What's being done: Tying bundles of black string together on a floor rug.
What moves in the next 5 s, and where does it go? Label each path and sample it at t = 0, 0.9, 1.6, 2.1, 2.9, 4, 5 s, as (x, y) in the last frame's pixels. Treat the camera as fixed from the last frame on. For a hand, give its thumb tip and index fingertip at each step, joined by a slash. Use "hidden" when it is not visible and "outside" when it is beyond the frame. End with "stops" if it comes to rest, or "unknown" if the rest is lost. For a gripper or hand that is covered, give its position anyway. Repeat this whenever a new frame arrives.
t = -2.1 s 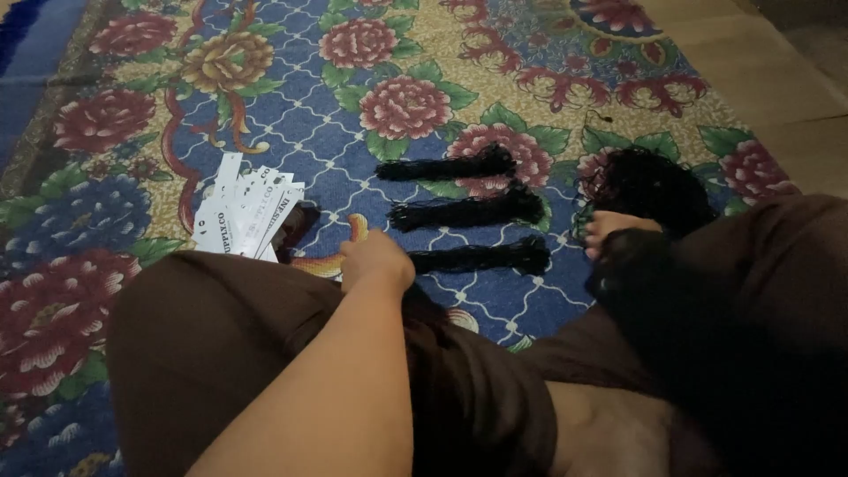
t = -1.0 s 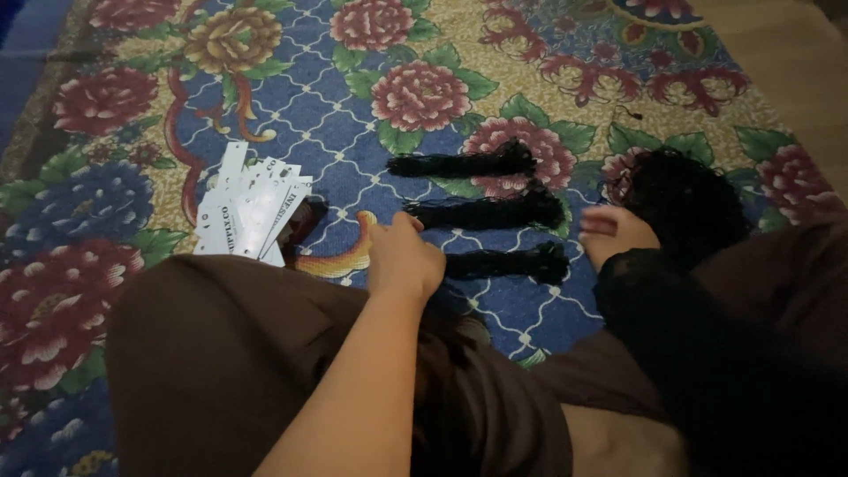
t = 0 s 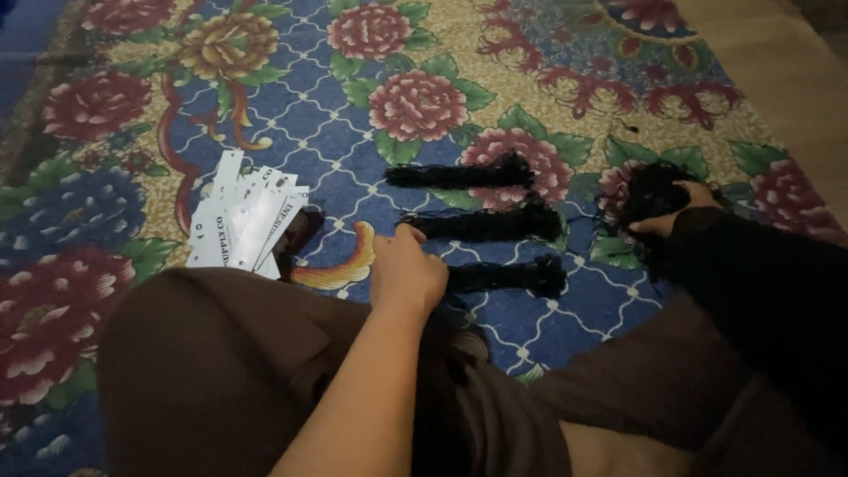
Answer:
loose pile of black strings: (655, 199) (625, 203) stops
single black string: hidden hidden hidden (611, 212) (605, 219) (509, 234) (471, 269)
left hand: (429, 263)/(418, 243) (430, 265)/(419, 247) (429, 269)/(418, 250) (463, 270)/(455, 244) (596, 228)/(608, 231) (435, 247)/(421, 266) (402, 285)/(363, 251)
right hand: (641, 231)/(669, 193) (631, 213)/(636, 198) (618, 228)/(620, 223) (617, 215)/(633, 211) (616, 202)/(616, 203) (589, 226)/(595, 222) (561, 270)/(568, 270)

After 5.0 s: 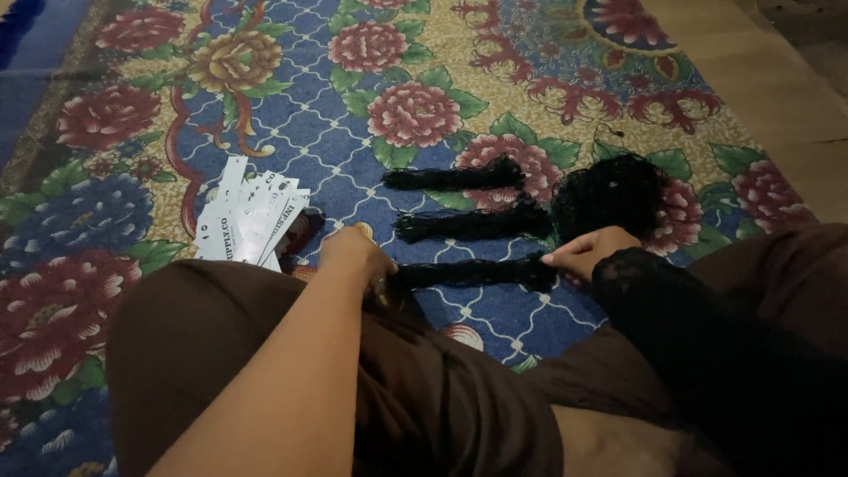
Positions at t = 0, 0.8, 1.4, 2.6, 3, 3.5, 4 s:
left hand: (400, 281)/(363, 250) (383, 270)/(352, 239) (374, 278)/(361, 256) (379, 264)/(362, 246) (377, 265)/(370, 257) (377, 265)/(375, 260) (382, 263)/(379, 262)
right hand: (552, 264)/(558, 265) (585, 228)/(580, 232) (628, 239)/(629, 210) (617, 207)/(654, 204) (617, 227)/(629, 217) (604, 247)/(587, 241) (615, 246)/(596, 242)

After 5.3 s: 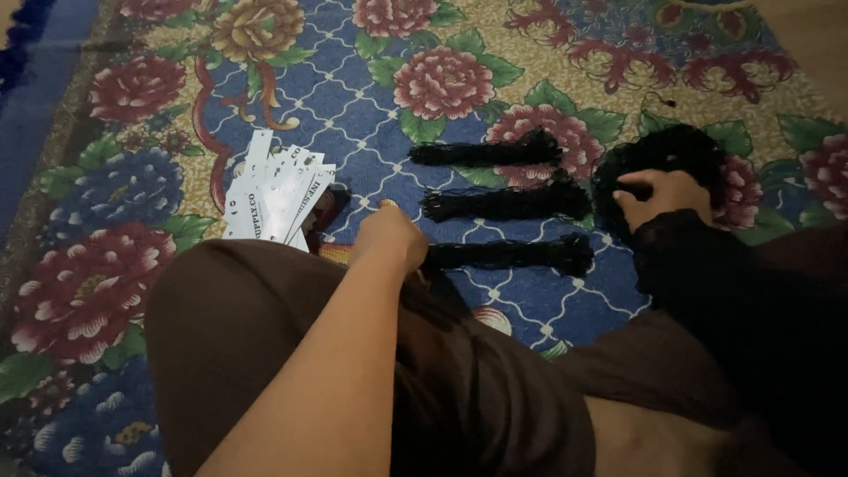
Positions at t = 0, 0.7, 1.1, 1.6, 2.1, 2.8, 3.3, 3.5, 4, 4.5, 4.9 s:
left hand: (408, 244)/(381, 209) (407, 234)/(392, 228) (410, 241)/(417, 248) (411, 234)/(411, 244) (414, 232)/(414, 243) (409, 235)/(417, 250) (413, 242)/(423, 249) (416, 247)/(429, 249) (522, 259)/(533, 257) (614, 243)/(617, 242) (621, 207)/(627, 228)
right hand: (624, 197)/(627, 186) (669, 183)/(672, 189) (685, 183)/(678, 186) (694, 184)/(684, 180) (666, 199)/(673, 173) (658, 196)/(677, 185) (667, 199)/(675, 180) (658, 202)/(672, 182) (629, 208)/(636, 183) (652, 197)/(651, 188) (638, 216)/(641, 207)

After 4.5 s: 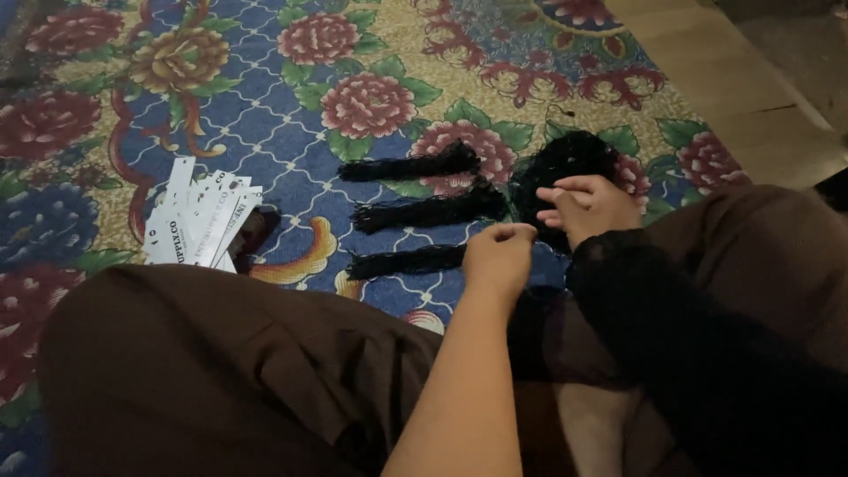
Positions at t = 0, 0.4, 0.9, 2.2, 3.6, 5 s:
single black string: (541, 219) (537, 209) (535, 211) (497, 222) (427, 238) hidden
left hand: (528, 237)/(532, 236) (528, 203)/(539, 223) (543, 193)/(505, 223) (438, 228)/(442, 246) (350, 242)/(319, 239) (348, 256)/(307, 223)
right hand: (556, 193)/(556, 186) (550, 212)/(552, 204) (532, 212)/(539, 198) (558, 213)/(564, 197) (510, 233)/(513, 223) (535, 213)/(558, 186)

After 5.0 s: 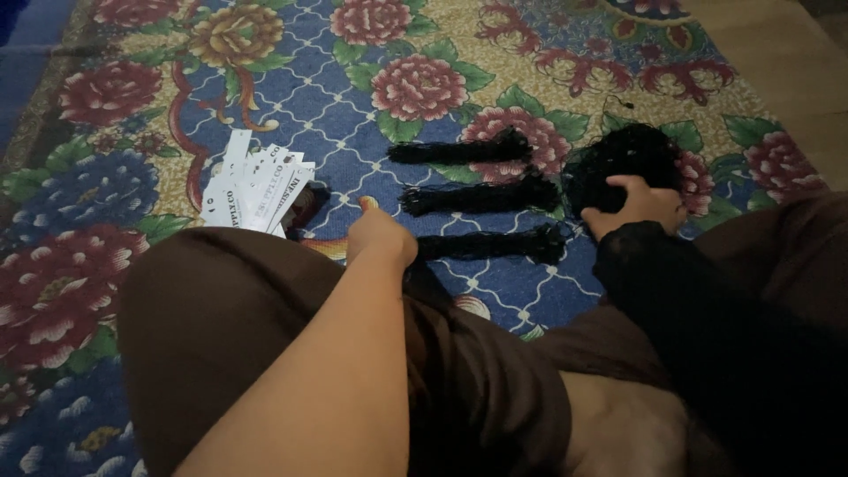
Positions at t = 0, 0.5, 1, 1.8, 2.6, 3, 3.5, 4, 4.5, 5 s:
left hand: (397, 240)/(358, 205) (403, 244)/(358, 203) (397, 238)/(359, 202) (400, 233)/(363, 207) (404, 237)/(364, 212) (404, 238)/(392, 227) (553, 215)/(552, 211) (583, 191)/(580, 189) (587, 188)/(583, 197) (599, 181)/(588, 184)
right hand: (591, 208)/(617, 182) (594, 215)/(621, 192) (627, 185)/(643, 185) (624, 217)/(624, 188) (614, 191)/(627, 194) (616, 194)/(629, 199) (593, 194)/(600, 189) (591, 195)/(591, 185) (588, 198)/(587, 186) (589, 190)/(599, 183)

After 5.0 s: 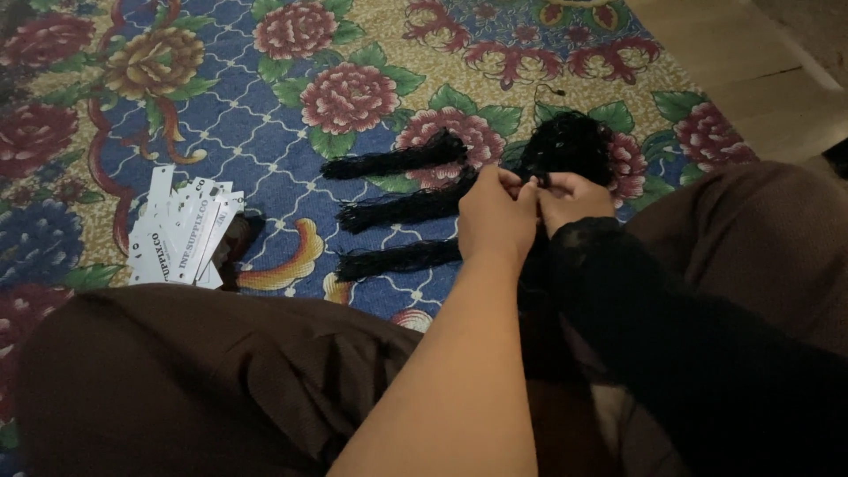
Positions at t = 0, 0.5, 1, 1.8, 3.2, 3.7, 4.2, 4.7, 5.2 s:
single black string: (534, 182) (534, 186) (539, 186) (521, 186) (514, 190) (506, 188) (507, 193) (541, 188) (553, 189)
left hand: (526, 187)/(518, 189) (524, 198)/(527, 189) (521, 196)/(521, 196) (522, 199)/(523, 199) (489, 181)/(478, 182) (503, 193)/(486, 187) (517, 205)/(518, 186) (527, 197)/(542, 202) (545, 207)/(565, 220)
right hand: (530, 190)/(540, 181) (536, 197)/(537, 184) (545, 194)/(547, 182) (529, 180)/(518, 180) (553, 198)/(546, 203) (512, 205)/(509, 177) (517, 192)/(524, 179) (541, 169)/(545, 166) (564, 171)/(569, 166)

